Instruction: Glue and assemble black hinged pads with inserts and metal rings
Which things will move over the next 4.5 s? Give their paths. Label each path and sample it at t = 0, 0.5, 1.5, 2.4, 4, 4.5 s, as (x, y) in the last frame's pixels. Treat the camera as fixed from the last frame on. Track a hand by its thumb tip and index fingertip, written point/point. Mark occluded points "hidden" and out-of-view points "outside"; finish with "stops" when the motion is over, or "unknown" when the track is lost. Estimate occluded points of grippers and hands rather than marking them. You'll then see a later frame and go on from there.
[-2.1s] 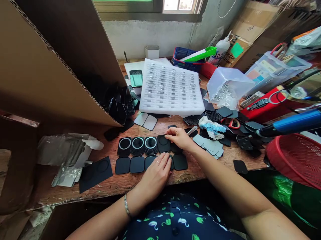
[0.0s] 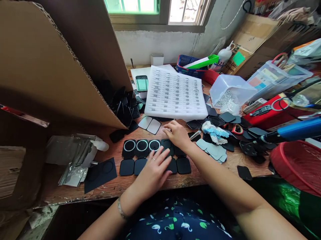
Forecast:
smartphone: (142, 83) (142, 83) (142, 83) (142, 83) hidden (159, 142)
left hand: (168, 170)/(171, 158) (102, 179)/(103, 168) (133, 176)/(132, 179) (112, 180)/(104, 171) (132, 157)/(136, 150) (146, 132)/(177, 136)
right hand: (164, 130)/(163, 128) (175, 166)/(168, 163) (175, 162)/(169, 161) (136, 171)/(130, 168) (137, 64)/(144, 69) (171, 172)/(165, 154)

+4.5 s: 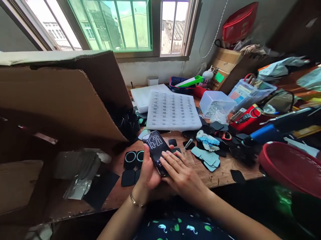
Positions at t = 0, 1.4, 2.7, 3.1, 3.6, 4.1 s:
smartphone: (159, 153) (162, 158) (163, 163) stops
left hand: (145, 141)/(172, 144) (150, 147)/(172, 147) (152, 149)/(171, 152) (154, 150)/(170, 152) (163, 159)/(166, 152) (152, 147)/(169, 148)
right hand: (167, 175)/(161, 159) (183, 206)/(173, 182) (181, 181)/(169, 168) (181, 176)/(170, 165) (176, 169)/(168, 155) (179, 172)/(168, 159)

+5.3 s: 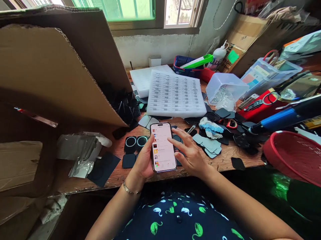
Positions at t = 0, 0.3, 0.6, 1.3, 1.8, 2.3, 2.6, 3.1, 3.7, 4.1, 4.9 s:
left hand: (155, 135)/(168, 135) (159, 140)/(168, 138) (159, 139)/(170, 138) (161, 146)/(165, 139) (156, 136)/(169, 136) (154, 134)/(167, 134) (153, 133)/(168, 133) stops
right hand: (175, 156)/(167, 142) (176, 156)/(167, 145) (177, 157)/(168, 142) (174, 149)/(167, 137) (176, 153)/(166, 143) (172, 145)/(167, 132) (176, 156)/(165, 147) (182, 160)/(169, 149) (183, 171)/(172, 159) (182, 168)/(171, 155) (179, 170)/(168, 156)

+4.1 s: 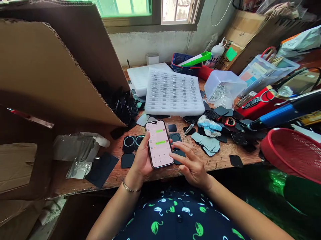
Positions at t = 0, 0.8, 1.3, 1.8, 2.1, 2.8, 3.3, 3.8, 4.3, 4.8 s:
smartphone: (159, 144) (160, 144) (158, 113) (158, 96) stops
white and blue rag: (209, 125) (209, 125) (209, 125) (209, 125) (209, 125) (209, 125) (209, 125) (209, 125) (209, 125) (214, 130)
left hand: (150, 132)/(166, 132) (150, 132)/(166, 131) (141, 103)/(157, 108) (134, 130)/(139, 130) (129, 139)/(134, 138) (131, 150)/(134, 149) (151, 145)/(152, 143) (179, 118)/(183, 116) (176, 117)/(179, 115) (176, 124)/(177, 122)
right hand: (181, 167)/(169, 154) (178, 169)/(167, 155) (164, 116)/(161, 120) (167, 108)/(163, 101) (166, 112)/(161, 104) (170, 133)/(165, 126) (211, 111)/(202, 111) (197, 113)/(190, 110) (193, 122)/(193, 124) (215, 117)/(215, 119)

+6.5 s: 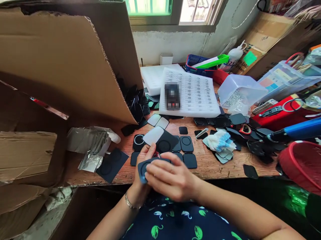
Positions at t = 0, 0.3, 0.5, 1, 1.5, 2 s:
black ring-embossed cover: (149, 169) (150, 180) (146, 186) (88, 192) (146, 191) (151, 187)
black ring-embossed cover: (167, 142) (164, 151) (164, 159) (177, 137) (169, 135) (162, 141)
white two-panel backing paper: (153, 136) (148, 145) (148, 154) (111, 157) (117, 158) (117, 158)
left hand: (155, 144)/(154, 148) (159, 150)/(159, 152) (163, 159)/(163, 161) (108, 166)/(104, 176) (157, 166)/(161, 158) (164, 164)/(168, 158)
right hand: (158, 180)/(149, 175) (162, 158)/(159, 150) (162, 160)/(158, 158) (188, 144)/(185, 136) (171, 132)/(172, 131) (162, 137)/(162, 136)

